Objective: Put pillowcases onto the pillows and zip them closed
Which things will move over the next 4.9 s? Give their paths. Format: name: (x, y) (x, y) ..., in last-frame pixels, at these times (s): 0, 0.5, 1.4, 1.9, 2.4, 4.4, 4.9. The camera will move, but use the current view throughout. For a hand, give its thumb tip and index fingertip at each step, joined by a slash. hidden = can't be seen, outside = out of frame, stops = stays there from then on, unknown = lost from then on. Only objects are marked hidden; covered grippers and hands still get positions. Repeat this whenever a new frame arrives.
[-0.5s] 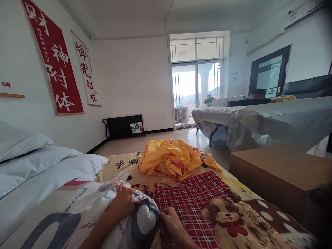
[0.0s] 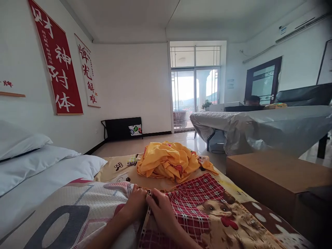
white pillow with grey and pink pattern: (73, 214) (85, 218) (81, 230) (90, 221) (98, 214) hidden (102, 226)
red plaid pillowcase with puppy print: (195, 211) (191, 213) (181, 214) (186, 214) (187, 203) (183, 210) (184, 210)
left hand: (148, 198)/(148, 204) (150, 232)/(160, 208) (147, 229)/(154, 233) unknown
right hand: (148, 198)/(152, 205) (151, 210)/(153, 212) (130, 202)/(132, 204) (144, 184)/(148, 189) (138, 183)/(138, 184) (132, 197)/(136, 197) (141, 189)/(139, 185)

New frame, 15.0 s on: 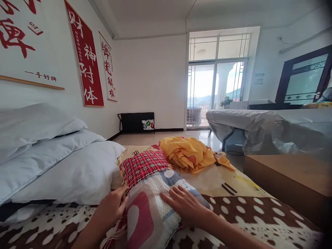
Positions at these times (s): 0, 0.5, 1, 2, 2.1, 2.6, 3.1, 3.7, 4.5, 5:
white pillow with grey and pink pattern: (158, 204) (165, 195) (164, 178) (154, 187) (152, 186) (146, 183) (149, 187) (153, 190) (159, 180) (147, 186)
red plaid pillowcase with puppy print: (145, 166) (145, 163) (146, 159) (141, 161) (140, 162) (138, 160) (140, 168) (142, 166) (144, 158) (141, 162)
left hand: (128, 201)/(131, 192) (136, 179)/(140, 178) (144, 169)/(147, 171) (132, 179)/(138, 177) (135, 175)/(141, 170) (139, 165)/(142, 168) (151, 181)/(158, 183) (127, 178)/(130, 179) (143, 168)/(141, 175) (128, 182)/(123, 185)
right hand: (174, 209)/(162, 196) (144, 213)/(138, 204) (154, 179)/(151, 173) (164, 187)/(164, 170) (161, 192)/(159, 171) (140, 199)/(136, 181) unknown

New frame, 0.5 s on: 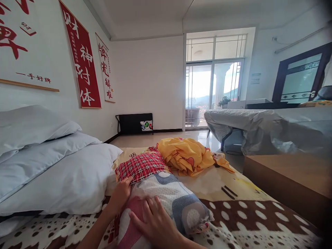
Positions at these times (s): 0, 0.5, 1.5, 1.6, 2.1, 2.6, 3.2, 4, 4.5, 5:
white pillow with grey and pink pattern: (161, 202) (160, 183) (150, 192) (148, 191) (141, 189) (144, 192) (148, 196) (156, 184) (143, 191) (138, 193)
red plaid pillowcase with puppy print: (141, 167) (141, 162) (137, 164) (136, 165) (133, 164) (135, 171) (138, 169) (139, 161) (136, 166) (136, 167)
left hand: (131, 184)/(135, 182) (140, 173)/(143, 175) (126, 184)/(133, 182) (130, 180)/(137, 174) (134, 169)/(137, 172) (147, 186)/(154, 188) (121, 183)/(125, 184) (137, 172)/(136, 180) (122, 188)/(117, 192) (133, 177)/(139, 172)
right hand: (138, 223)/(131, 212) (150, 184)/(146, 178) (160, 192)/(161, 173) (157, 198)/(156, 174) (134, 207)/(130, 187) unknown

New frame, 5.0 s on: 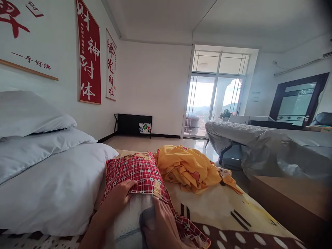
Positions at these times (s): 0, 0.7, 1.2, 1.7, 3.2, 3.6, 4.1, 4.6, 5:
white pillow with grey and pink pattern: (136, 214) (107, 235) (137, 214) (145, 200) (152, 200) (153, 204) (153, 211) (144, 187) (144, 189)
red plaid pillowcase with puppy print: (136, 178) (132, 189) (137, 181) (141, 174) (136, 179) (137, 180) (135, 183) (131, 175) (131, 172)
left hand: (131, 192)/(139, 185) (152, 219)/(159, 222) (119, 197)/(126, 194) (114, 190)/(119, 190) (142, 188)/(145, 192) (149, 194)/(146, 202) (136, 215)/(149, 190) (123, 183)/(124, 171) (124, 184)/(125, 172)
right hand: (148, 224)/(150, 198) (142, 205)/(140, 214) (131, 246)/(129, 229) (143, 194)/(137, 186) (141, 211)/(141, 197) (146, 196)/(144, 189) (175, 205)/(167, 189) (141, 225)/(142, 223) (140, 224)/(136, 213)

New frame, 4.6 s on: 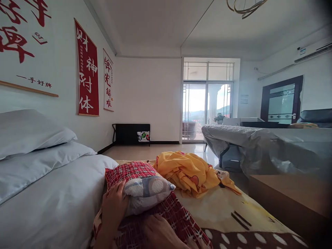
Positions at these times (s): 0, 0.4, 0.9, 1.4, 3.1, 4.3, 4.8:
white pillow with grey and pink pattern: (144, 192) (145, 193) (148, 202) (158, 202) (158, 202) hidden hidden
red plaid pillowcase with puppy print: (132, 183) (131, 181) (133, 187) (135, 193) (160, 209) (157, 212) (190, 202)
left hand: (125, 193)/(125, 180) (126, 193)/(126, 182) (129, 211)/(133, 191) outside (139, 203)/(127, 214) unknown
right hand: (144, 234)/(145, 233) (143, 235)/(139, 224) (159, 241)/(156, 239) (161, 247)/(165, 247) (184, 194)/(193, 202) (182, 202)/(178, 209) (203, 155)/(200, 159)

